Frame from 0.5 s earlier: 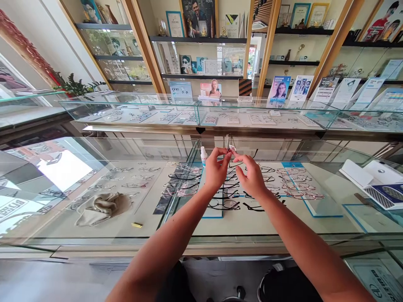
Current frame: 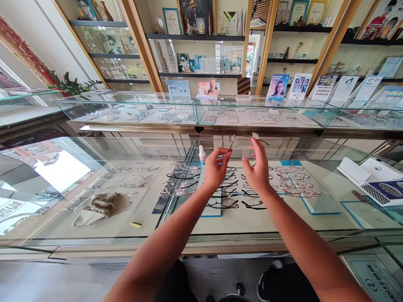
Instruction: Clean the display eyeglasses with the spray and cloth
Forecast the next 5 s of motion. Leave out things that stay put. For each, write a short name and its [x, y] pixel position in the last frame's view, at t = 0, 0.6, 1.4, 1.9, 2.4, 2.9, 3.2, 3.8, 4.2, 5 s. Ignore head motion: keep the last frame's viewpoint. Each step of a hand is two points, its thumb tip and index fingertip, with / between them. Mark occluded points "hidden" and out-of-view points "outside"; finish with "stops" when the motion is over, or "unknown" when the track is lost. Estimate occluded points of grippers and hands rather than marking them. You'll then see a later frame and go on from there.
thin-framed eyeglasses: [238, 145] [244, 148] [243, 149] [244, 148] [245, 148] [245, 148] [244, 148] [244, 148] [241, 151] [250, 146]
left hand: [232, 152]/[229, 154] [237, 155]/[234, 158] [237, 155]/[232, 158] [239, 156]/[235, 159] [234, 153]/[232, 156] [232, 155]/[232, 155] [234, 156]/[233, 156] [236, 159]/[233, 161] [233, 165]/[231, 166] [207, 151]/[199, 143]
right hand: [245, 158]/[249, 138] [245, 154]/[249, 146] [231, 164]/[232, 158] [233, 161]/[232, 161] [234, 159]/[231, 159] [234, 161]/[230, 159] [235, 160]/[232, 158] [235, 159]/[232, 159] [232, 163]/[229, 163] [244, 151]/[239, 151]

